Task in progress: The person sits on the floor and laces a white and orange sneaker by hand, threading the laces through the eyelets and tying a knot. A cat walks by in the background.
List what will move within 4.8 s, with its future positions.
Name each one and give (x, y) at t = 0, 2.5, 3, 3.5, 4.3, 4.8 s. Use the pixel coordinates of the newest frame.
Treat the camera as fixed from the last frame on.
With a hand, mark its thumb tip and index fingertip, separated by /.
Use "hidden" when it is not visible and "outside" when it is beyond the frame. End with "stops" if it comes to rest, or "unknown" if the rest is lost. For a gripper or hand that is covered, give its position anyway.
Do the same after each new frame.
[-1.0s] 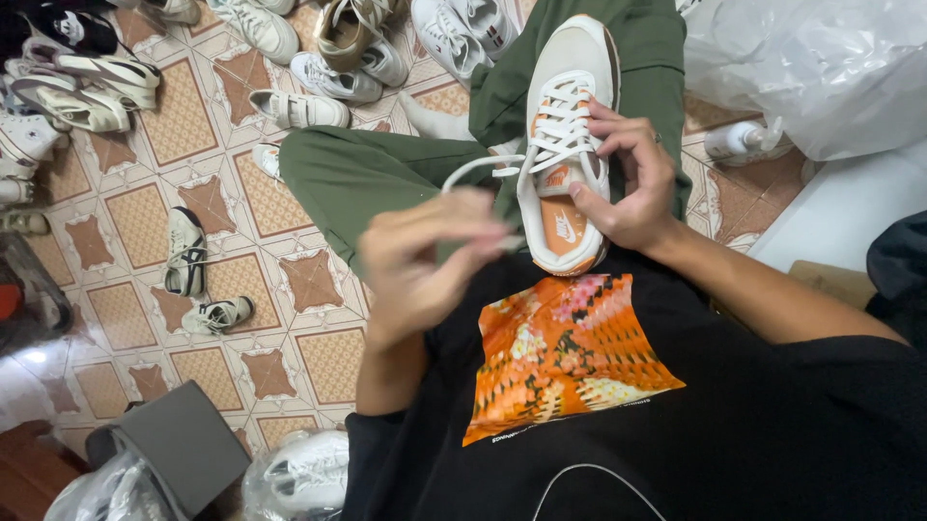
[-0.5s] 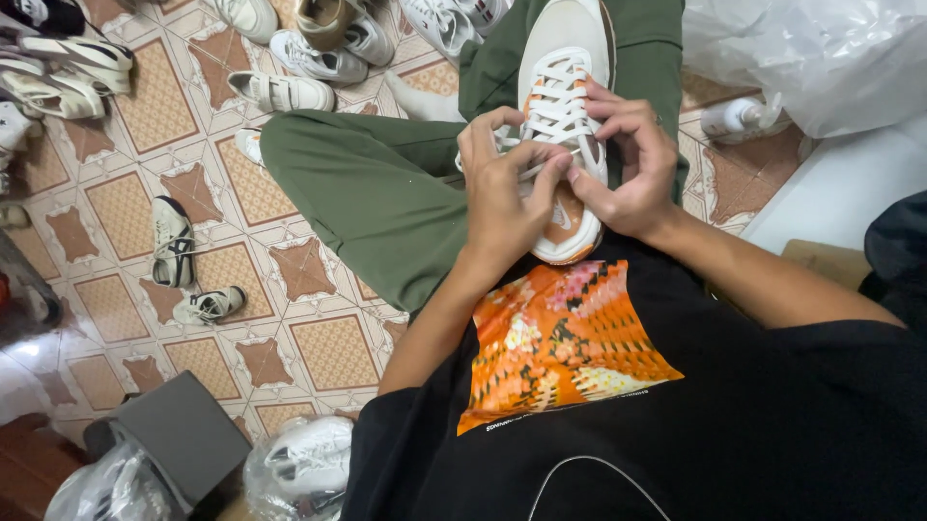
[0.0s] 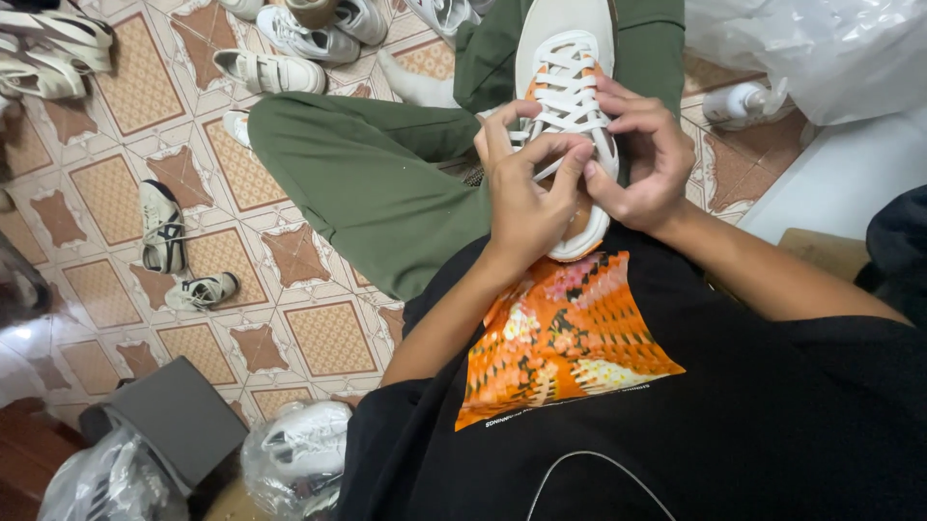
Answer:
white and orange sneaker: (566, 116) (561, 127) (544, 131) (539, 134) (538, 143) (543, 142)
white shoelace: (566, 98) (574, 108) (538, 113) (534, 114) (535, 128) (542, 125)
left hand: (587, 154)/(585, 150) (561, 174)/(512, 162) (483, 171)/(497, 172) (501, 99)/(508, 81) (497, 114)/(503, 111) (509, 108)/(515, 107)
right hand: (588, 161)/(612, 129) outside (688, 39)/(683, 24) (564, 89)/(552, 71) (576, 92)/(570, 91) (577, 88)/(570, 86)

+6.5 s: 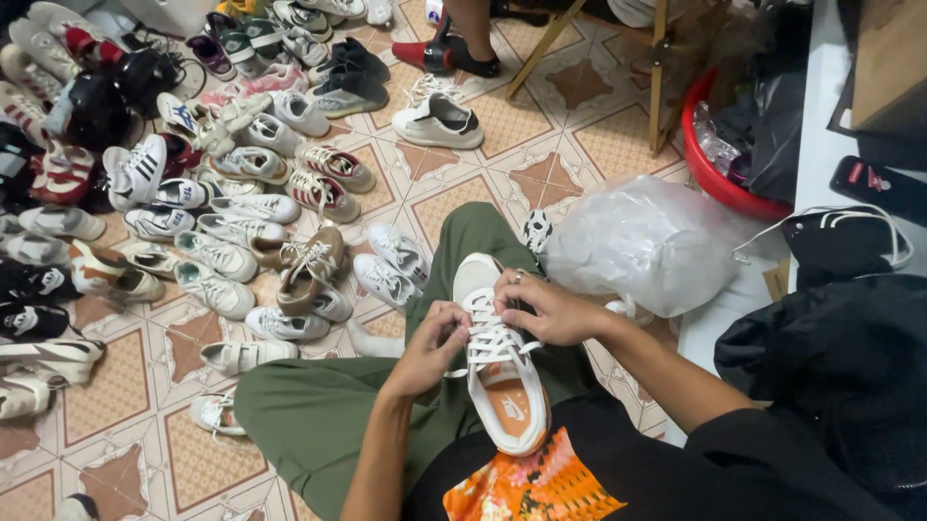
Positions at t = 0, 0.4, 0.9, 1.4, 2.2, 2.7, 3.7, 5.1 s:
white and orange sneaker: (498, 352) (512, 332) (513, 328) (513, 329) (511, 334) (514, 335) (514, 320) (513, 324)
white shoelace: (492, 333) (507, 313) stops
left hand: (467, 328)/(470, 334) (487, 309)/(490, 311) (487, 307)/(483, 308) (488, 313)/(490, 307) stops
right hand: (503, 317)/(512, 322) (516, 294)/(519, 296) (523, 299)/(523, 295) (521, 300)/(519, 297) (521, 294)/(524, 303) (526, 302)/(522, 299) (530, 298)/(527, 300) (537, 313)/(535, 311)

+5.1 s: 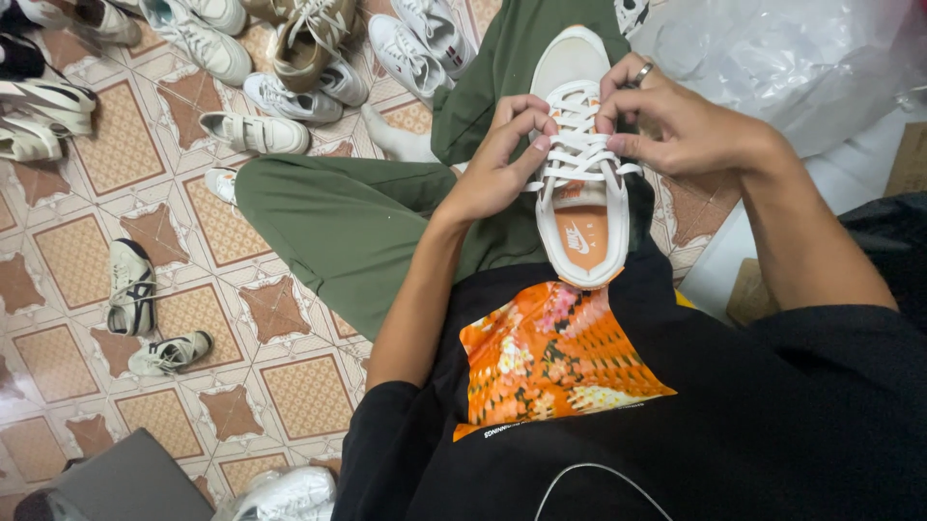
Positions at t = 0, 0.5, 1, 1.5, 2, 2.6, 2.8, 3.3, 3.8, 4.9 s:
white and orange sneaker: (578, 159) (567, 165) (567, 166) (565, 163) (571, 168) (572, 177) (573, 180) (563, 182) (571, 175) (571, 174)
white shoelace: (578, 137) (563, 138) (563, 137) (562, 131) (568, 136) (569, 146) (570, 147) (564, 153) (573, 157) (574, 157)
left hand: (547, 145)/(553, 141) (539, 142)/(539, 140) (540, 134)/(547, 137) (540, 152)/(534, 142) (546, 154)/(548, 140) (543, 162)/(541, 163) (539, 161)/(541, 162) (539, 163)/(544, 157) (536, 172)/(539, 169) (536, 189)/(539, 186)
right hand: (614, 148)/(612, 144) (590, 139)/(599, 133) (586, 129)/(592, 133) (600, 133)/(599, 123) (607, 140)/(593, 126) (600, 150)/(600, 150) (605, 154)/(608, 159) (605, 165)/(601, 166) (618, 166)/(608, 165) (618, 185)/(611, 180)

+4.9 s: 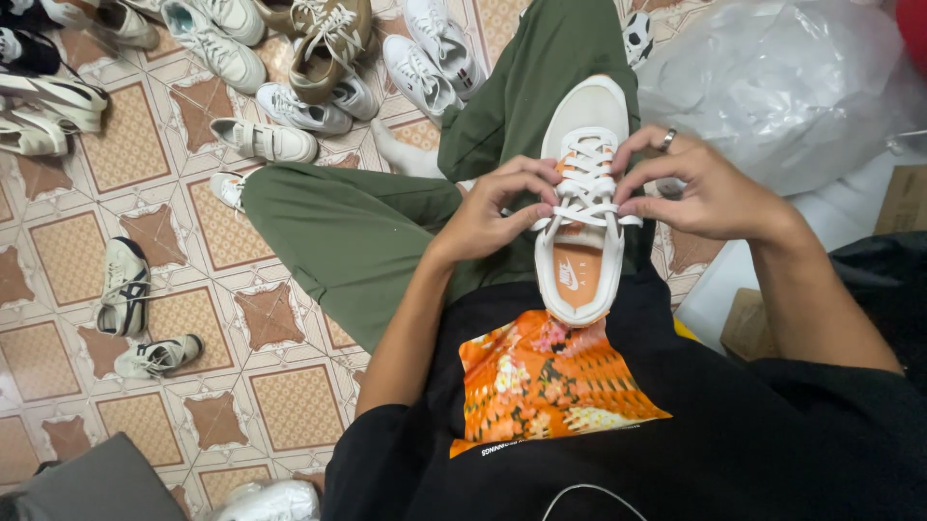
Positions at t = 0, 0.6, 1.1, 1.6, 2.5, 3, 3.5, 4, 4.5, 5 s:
white and orange sneaker: (584, 200) (582, 198) (582, 198) (579, 201) (576, 198) (579, 201) (577, 194) (574, 189) (561, 181) (548, 183)
white shoelace: (587, 184) (586, 185) (586, 182) (580, 184) (577, 183) (582, 185) (581, 177) (574, 172) (563, 173) (545, 167)
left hand: (549, 213)/(552, 210) (546, 215)/(557, 206) (545, 211)/(549, 206) (539, 218)/(553, 206) (536, 219)/(548, 202) (539, 216)/(543, 213) (541, 201)/(542, 195) (534, 216)/(526, 224) (495, 235)/(488, 241) (469, 219)/(466, 214)
right hand: (628, 212)/(622, 207) (634, 209)/(624, 206) (637, 208)/(627, 207) (629, 209)/(617, 205) (631, 210)/(620, 200) (628, 215)/(621, 208) (628, 207)/(633, 201) (637, 215)/(641, 217) (684, 223)/(687, 222) (653, 191)/(657, 194)

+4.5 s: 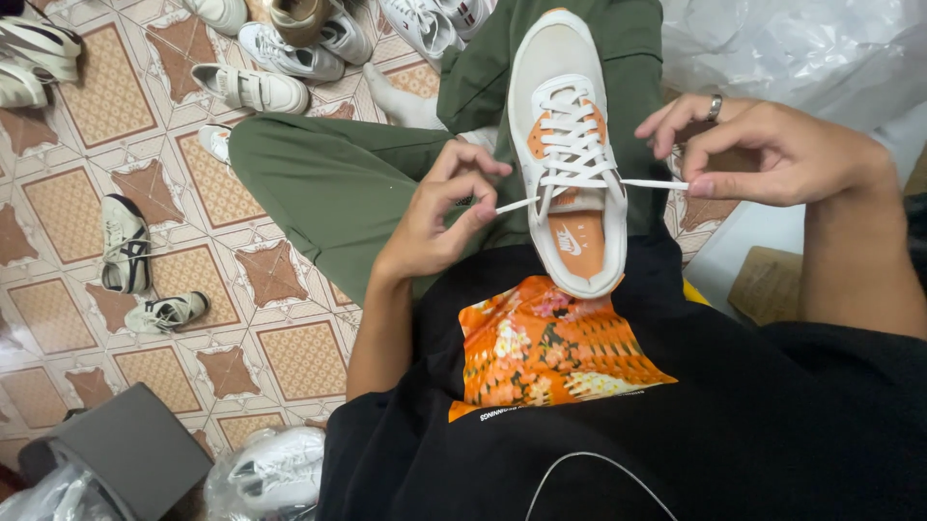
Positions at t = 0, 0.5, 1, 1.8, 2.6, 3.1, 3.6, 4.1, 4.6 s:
white and orange sneaker: (568, 152) (554, 154) (548, 149) (534, 170) (529, 205) (532, 207) (540, 204) (550, 203) (581, 210)
white shoelace: (571, 143) (551, 136) (544, 130) (525, 136) (514, 169) (506, 172) (505, 160) (534, 157) (580, 185)
left hand: (495, 210)/(488, 217) (469, 193)/(465, 188) (508, 207)/(509, 187) (516, 186)/(512, 167) (512, 197)/(510, 184) (478, 183)/(491, 171) (490, 195)/(493, 186) (550, 202)/(553, 180) (590, 251)/(603, 237)
right hand: (700, 198)/(703, 197) (667, 163)/(671, 167) (632, 226)/(624, 201) (564, 185)/(569, 185) (540, 211)/(550, 200) (518, 225)/(523, 221) (507, 202)/(507, 195) (558, 176)/(570, 149) (619, 223)/(600, 181)

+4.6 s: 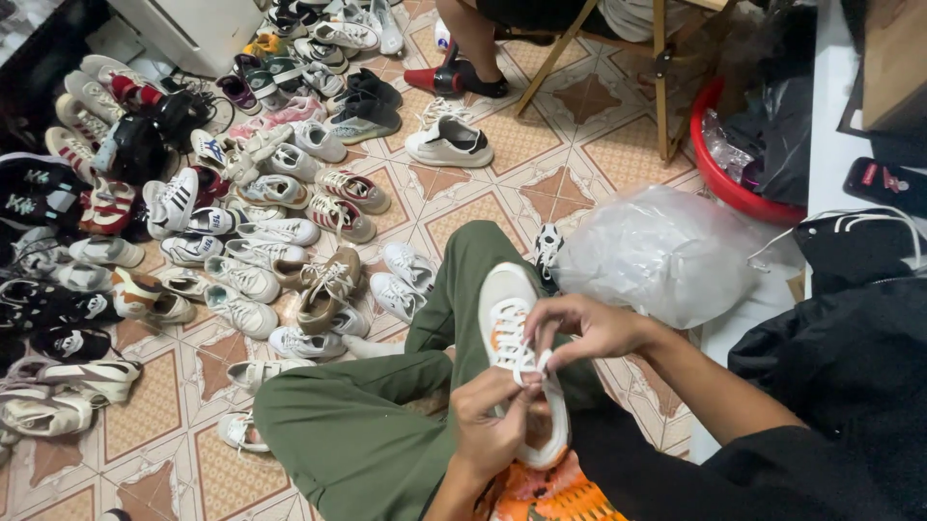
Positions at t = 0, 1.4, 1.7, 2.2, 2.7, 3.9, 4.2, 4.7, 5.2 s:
white and orange sneaker: (521, 362) (533, 326) (530, 322) (530, 324) (532, 326) (524, 335) stops
white shoelace: (516, 344) (533, 320) (531, 315) (534, 318) (533, 316) (526, 322) (512, 320) stops
left hand: (535, 390)/(538, 376) (484, 361)/(483, 356) (489, 359)/(481, 341) (504, 354)/(501, 347) (492, 354)/(491, 347) (507, 330)/(509, 316) (503, 340)/(498, 321) (508, 346)/(486, 320) (518, 341)/(491, 319)
right hand: (556, 370)/(531, 341) (586, 315)/(606, 311) (576, 314)/(602, 315) (571, 307)/(559, 300) (579, 325)/(568, 321) (540, 311)/(533, 296) (526, 333)/(515, 310) (532, 332)/(517, 312) (533, 336)/(523, 313)

